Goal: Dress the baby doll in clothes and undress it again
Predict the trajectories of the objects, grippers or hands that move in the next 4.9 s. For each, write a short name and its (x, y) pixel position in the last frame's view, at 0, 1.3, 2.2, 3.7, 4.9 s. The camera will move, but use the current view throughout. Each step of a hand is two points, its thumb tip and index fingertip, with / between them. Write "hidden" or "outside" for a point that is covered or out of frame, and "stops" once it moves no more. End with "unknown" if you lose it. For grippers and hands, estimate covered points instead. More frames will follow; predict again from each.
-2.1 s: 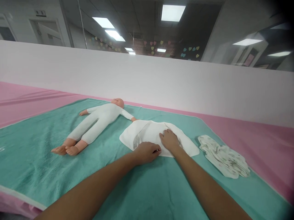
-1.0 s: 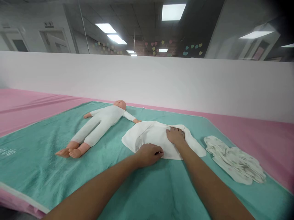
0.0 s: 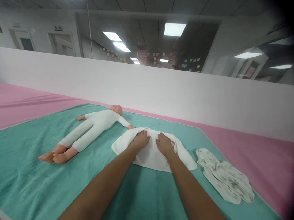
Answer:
left hand: (150, 137)/(147, 132) (148, 137)/(146, 131) (148, 136)/(146, 132) (149, 146)/(146, 139) (151, 149)/(152, 145)
right hand: (157, 140)/(158, 136) (160, 138)/(165, 135) (153, 139)/(157, 135) (191, 145)/(187, 144) (194, 144)/(193, 144)

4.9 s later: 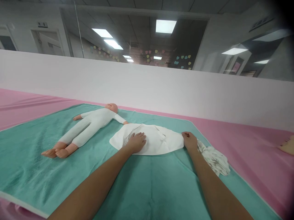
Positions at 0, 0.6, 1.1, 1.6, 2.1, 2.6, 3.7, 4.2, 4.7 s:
left hand: (146, 140)/(147, 137) (146, 140)/(147, 137) (146, 140)/(147, 138) (146, 140)/(147, 137) (146, 140)/(147, 137) (146, 140)/(147, 137) (146, 140)/(147, 137) (160, 134)/(160, 133) (162, 131)/(162, 130)
right hand: (183, 133)/(182, 134) (186, 133)/(185, 133) (187, 135)/(186, 133) (177, 138)/(181, 135) (182, 134)/(184, 135) (182, 136)/(184, 132) (164, 138)/(164, 135) (169, 136)/(168, 136) (169, 135)/(166, 133)

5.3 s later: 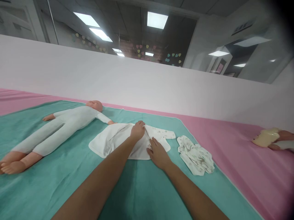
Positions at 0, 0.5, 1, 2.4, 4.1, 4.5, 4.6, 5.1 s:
left hand: (142, 127)/(144, 125) (150, 130)/(151, 130) (149, 133)/(148, 135) (148, 152)/(157, 145) unknown
right hand: (147, 146)/(149, 138) (161, 150)/(161, 153) (162, 149)/(166, 154) (155, 149)/(156, 153) (148, 142)/(148, 136) (142, 130)/(146, 126) (142, 128)/(147, 125) (144, 122)/(145, 123)

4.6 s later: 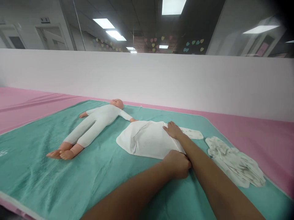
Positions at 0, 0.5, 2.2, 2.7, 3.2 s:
white patterned baby wrap shirt: (154, 139) (154, 140) (163, 141) stops
left hand: (184, 170)/(186, 170) (184, 170)/(187, 171) (143, 132)/(146, 134) (144, 137)/(141, 129) (130, 127)/(130, 123)
right hand: (164, 127)/(168, 124) (165, 121)/(166, 122) (146, 129)/(148, 125) unknown

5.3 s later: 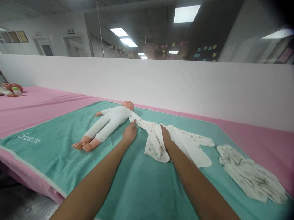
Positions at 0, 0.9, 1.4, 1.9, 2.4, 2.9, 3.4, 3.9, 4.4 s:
left hand: (136, 127)/(136, 121) (142, 132)/(142, 131) (151, 134)/(150, 131) (169, 155)/(162, 146) (172, 161)/(162, 154) (149, 138)/(147, 136) (151, 144)/(151, 142) (156, 142)/(149, 144) (147, 144)/(146, 141)
right hand: (161, 130)/(160, 125) (160, 131)/(158, 129) (159, 131)/(156, 129) (159, 129)/(156, 128) (158, 130)/(157, 128) (157, 130)/(156, 124) (158, 128)/(154, 127) (157, 128)/(155, 128) (156, 127)/(154, 123)

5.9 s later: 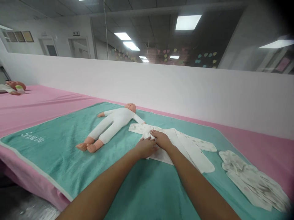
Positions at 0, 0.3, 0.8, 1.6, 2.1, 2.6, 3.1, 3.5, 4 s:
baby doll with white body: (117, 120) (117, 120) (116, 119) (101, 98) (165, 135) (178, 139) (175, 140) (179, 143) (194, 147)
white patterned baby wrap shirt: (174, 146) (171, 147) (174, 147) (174, 147) (174, 147) (174, 147) (174, 147) (158, 144) (164, 147)
left hand: (158, 147)/(158, 144) (140, 131)/(141, 133) unknown
right hand: (156, 138)/(150, 133) (149, 139)/(143, 139) (125, 114)/(125, 115) (113, 96)/(117, 91) (178, 133)/(168, 131) unknown

